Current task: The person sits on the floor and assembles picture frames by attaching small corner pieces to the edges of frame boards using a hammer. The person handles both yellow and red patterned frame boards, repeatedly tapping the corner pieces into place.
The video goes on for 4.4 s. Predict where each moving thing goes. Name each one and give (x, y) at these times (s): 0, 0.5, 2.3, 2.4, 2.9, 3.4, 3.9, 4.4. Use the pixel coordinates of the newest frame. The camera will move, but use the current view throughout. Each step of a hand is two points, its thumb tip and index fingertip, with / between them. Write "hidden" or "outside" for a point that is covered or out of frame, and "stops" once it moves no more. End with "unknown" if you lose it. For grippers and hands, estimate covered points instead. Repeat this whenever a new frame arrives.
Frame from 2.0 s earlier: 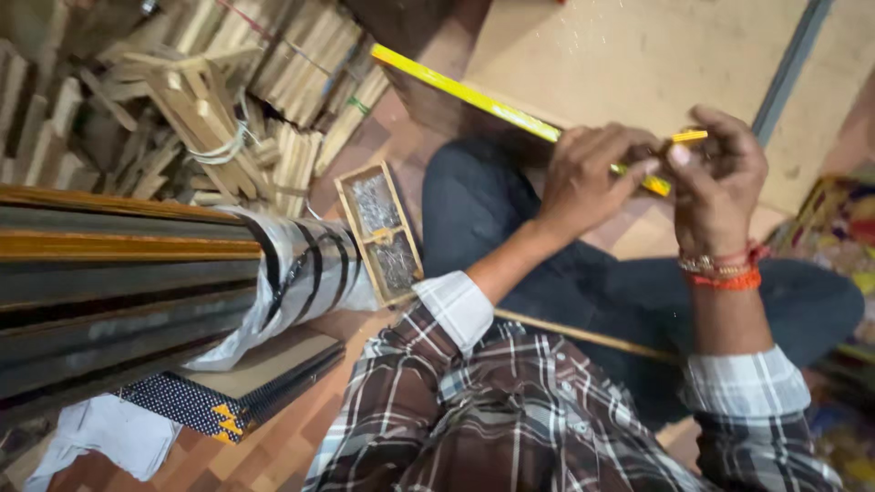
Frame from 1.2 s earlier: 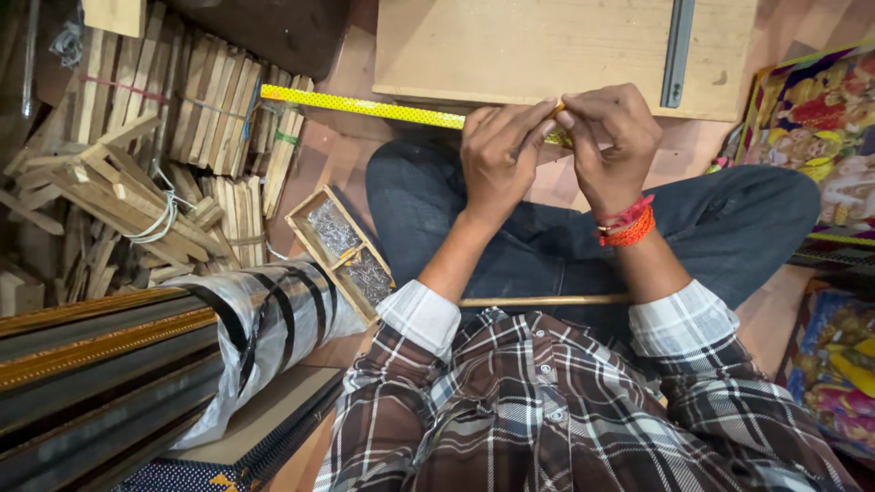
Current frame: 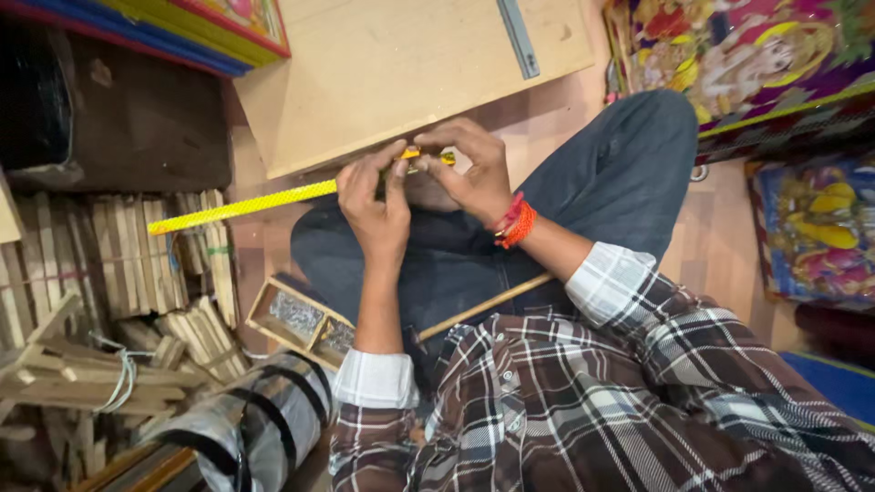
yellow-edged picture frame: (304, 200) (289, 201) outside outside outside outside (820, 204) (820, 204)
gold corner piece: (410, 153) (407, 150) (221, 155) (273, 128) (345, 148) (353, 153) stops
left hand: (402, 159)/(399, 144) (402, 163)/(395, 150) (234, 174)/(217, 162) (278, 146)/(264, 136) (342, 158)/(336, 149) (346, 165)/(338, 154) stops
right hand: (422, 158)/(421, 134) (415, 150)/(413, 136) outside outside outside outside (658, 206)/(675, 172) (727, 321)/(754, 313)

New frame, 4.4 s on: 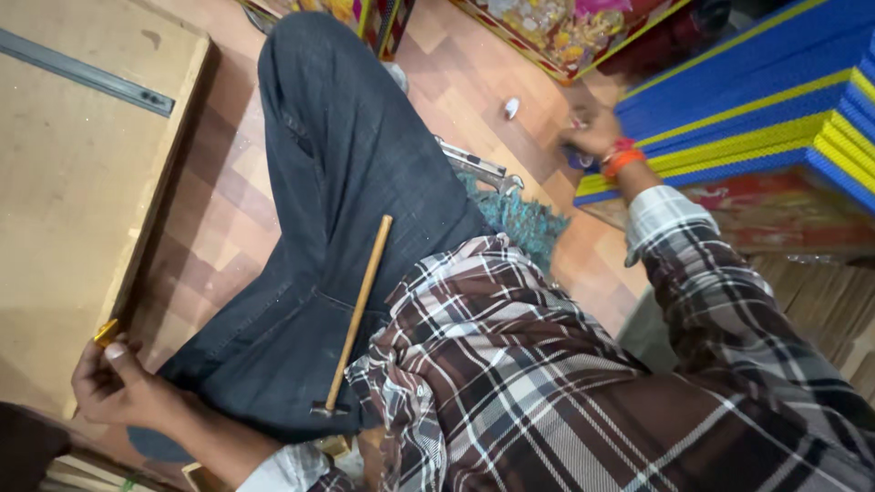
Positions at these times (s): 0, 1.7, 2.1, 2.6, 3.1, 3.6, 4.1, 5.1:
gold corner piece: (107, 332) (140, 303) (77, 262) (133, 239) (136, 174) outside outside outside
left hand: (117, 349)/(100, 345) (148, 322)/(123, 314) (89, 276)/(69, 259) outside outside outside outside (246, 451)/(244, 457)
right hand: (548, 134)/(563, 105) outside (99, 257)/(67, 246) (147, 235)/(129, 224) (158, 178)/(145, 155) outside (19, 367)/outside (16, 381)/outside

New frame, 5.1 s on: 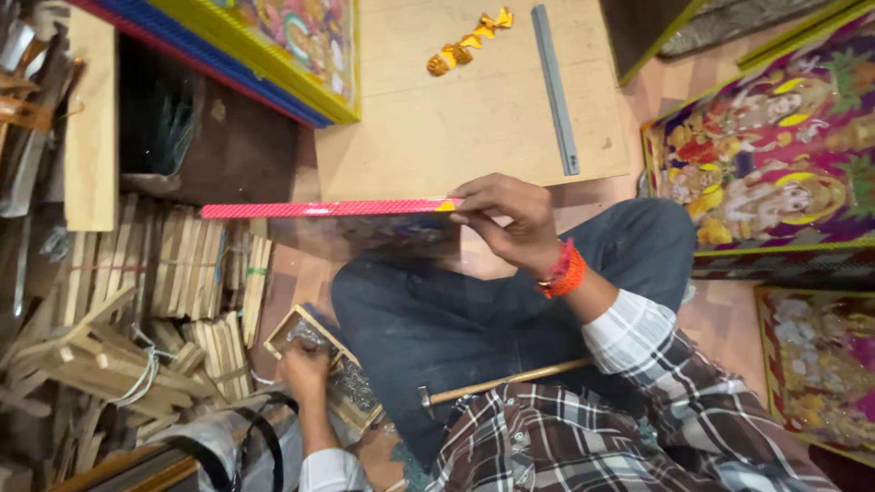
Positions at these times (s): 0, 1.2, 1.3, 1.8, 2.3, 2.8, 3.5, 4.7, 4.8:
red-edged picture frame: (349, 221) (327, 225) (328, 223) (319, 232) (318, 234) (318, 231) (319, 230) (482, 225) (483, 221)
wooden-handled hammer: (503, 381) (503, 381) (490, 383) (515, 229) (561, 212) (511, 233) (521, 224) (295, 175) (303, 172)
left hand: (317, 342)/(310, 343) (429, 211)/(426, 204) (432, 208)/(426, 203) (431, 215)/(423, 204) (438, 224)/(423, 209) (427, 216)/(403, 174) (444, 219)/(427, 203) (346, 228)/(344, 223) (346, 231)/(348, 224)
right hand: (458, 213)/(462, 205) (566, 388)/(523, 362) (567, 389)/(531, 365) (632, 292)/(609, 256) (658, 295)/(644, 259) (662, 307)/(619, 274) (627, 293)/(606, 261) (355, 252)/(366, 231) (352, 249)/(369, 232)

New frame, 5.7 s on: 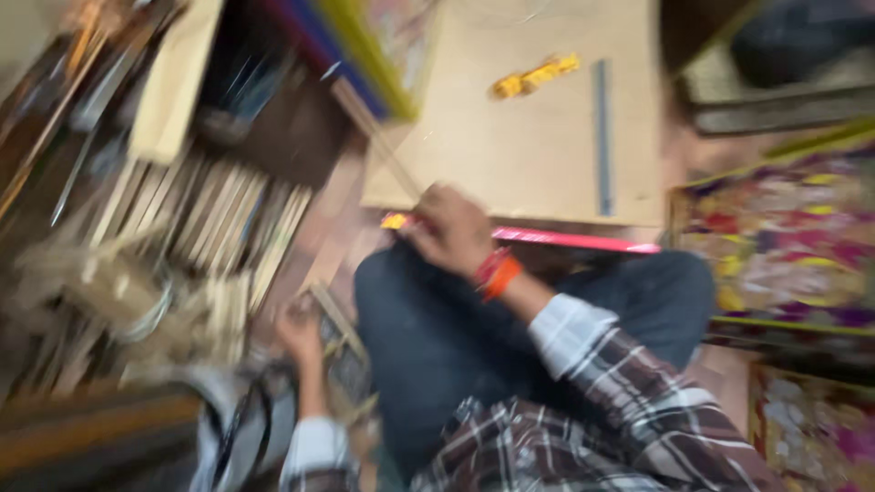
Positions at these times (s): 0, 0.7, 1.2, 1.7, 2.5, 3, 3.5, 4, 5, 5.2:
red-edged picture frame: (522, 241) (528, 243) (521, 246) (522, 246) (525, 241) (521, 243) (521, 238) (430, 228) (413, 216) (415, 218)
wooden-handled hammer: (376, 139) (411, 176) (466, 235) (462, 242) (504, 240) (463, 240) (467, 256) (531, 383) stops
gold corner piece: (394, 221) (403, 222) (389, 222) (390, 222) (395, 220) (396, 220) (391, 215) (366, 210) (296, 194) (298, 197)
gold corner piece: hidden hidden hidden hidden hidden hidden hidden hidden (567, 143) (559, 166)
left hand: (314, 290)/(302, 289) (397, 221)/(398, 215) (398, 220)/(397, 215) (400, 223)/(398, 216) (408, 228)/(404, 217) (408, 228)/(404, 216) (403, 222)/(395, 210) (323, 196)/(313, 177) (496, 242)/(496, 215) (497, 244)/(497, 217)
right hand: (404, 231)/(419, 218) (420, 221)/(423, 196) (527, 307)/(515, 275) (528, 315)/(514, 289) (528, 308)/(528, 291) (524, 307)/(510, 283) (534, 327)/(523, 296) (559, 220)/(559, 206) (553, 149)/(555, 127) (560, 150)/(563, 146)

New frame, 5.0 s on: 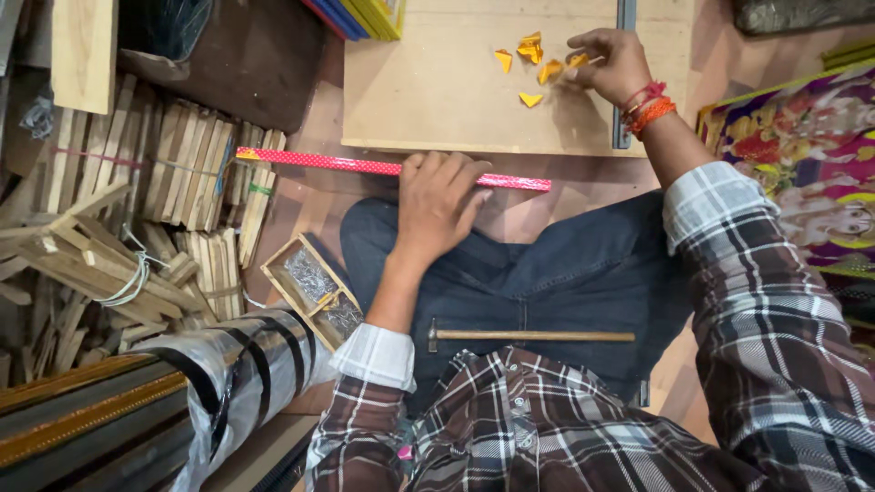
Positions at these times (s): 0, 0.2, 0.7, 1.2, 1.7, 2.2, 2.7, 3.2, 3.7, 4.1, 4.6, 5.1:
red-edged picture frame: (390, 169) (392, 172) (397, 170) (392, 173) (387, 178) (388, 175) (388, 172) (399, 166) (409, 167) (408, 165) (400, 165) (401, 166)
gold corner piece: (578, 60) (568, 90) (554, 114) (522, 158) (519, 156) (521, 162) (540, 157) (539, 156) (541, 157) (541, 153) (535, 156) (540, 166)
left hand: (487, 194)/(486, 164) (488, 196)/(487, 166) (515, 197)/(521, 170) (515, 173)/(513, 132) (502, 170)/(515, 142) (502, 173)/(518, 145) (494, 172)/(516, 137) (296, 225)/(285, 210) (321, 270)/(318, 265) (317, 267)/(319, 261) (298, 258)/(292, 253) (536, 165)/(535, 153)
right hand: (561, 70)/(563, 40) (570, 69)/(574, 63) (558, 121)/(562, 103) (534, 163)/(535, 142) (530, 160)/(532, 151) (527, 168)/(534, 150) (548, 164)/(555, 154) (549, 164)/(556, 160) (554, 165)/(561, 163) (554, 160)/(563, 163) (550, 163)/(554, 163) (542, 172)/(548, 166)

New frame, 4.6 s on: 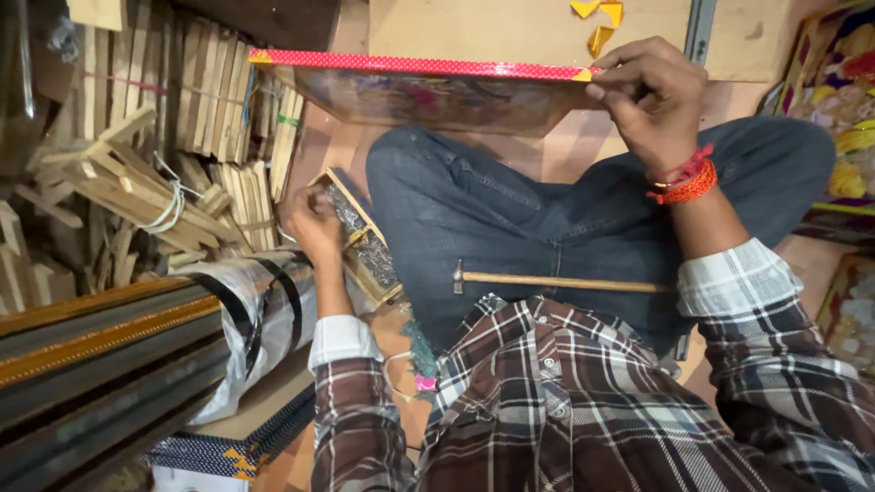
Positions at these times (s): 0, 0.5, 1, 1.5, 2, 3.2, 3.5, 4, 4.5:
red-edged picture frame: (427, 87) (425, 86) (446, 71) (463, 65) (453, 71) (430, 88) (429, 86) (425, 89) (409, 90)
wooden-handled hammer: (558, 282) (558, 282) (542, 284) (618, 163) (621, 164) (643, 147) (632, 139) (632, 134) (619, 133)
gold corner piece: (260, 57) (267, 63) (300, 41) (327, 42) (314, 51) (278, 66) (278, 65) (276, 67) (265, 67)
left hand: (325, 193)/(319, 187) (581, 83)/(581, 68) (580, 79)/(583, 70) (584, 80)/(587, 69) (585, 85)/(586, 74) (578, 98)/(577, 53) (573, 103)/(569, 46) (574, 98)/(565, 44) (569, 95)/(564, 40)
right hand: (599, 85)/(604, 84) (589, 94)/(597, 86) (596, 303)/(560, 269) (632, 239)/(643, 198) (621, 244)/(628, 201) (687, 226)/(689, 188) (691, 228)/(684, 183) (681, 225)/(675, 181) (671, 228)/(655, 181)

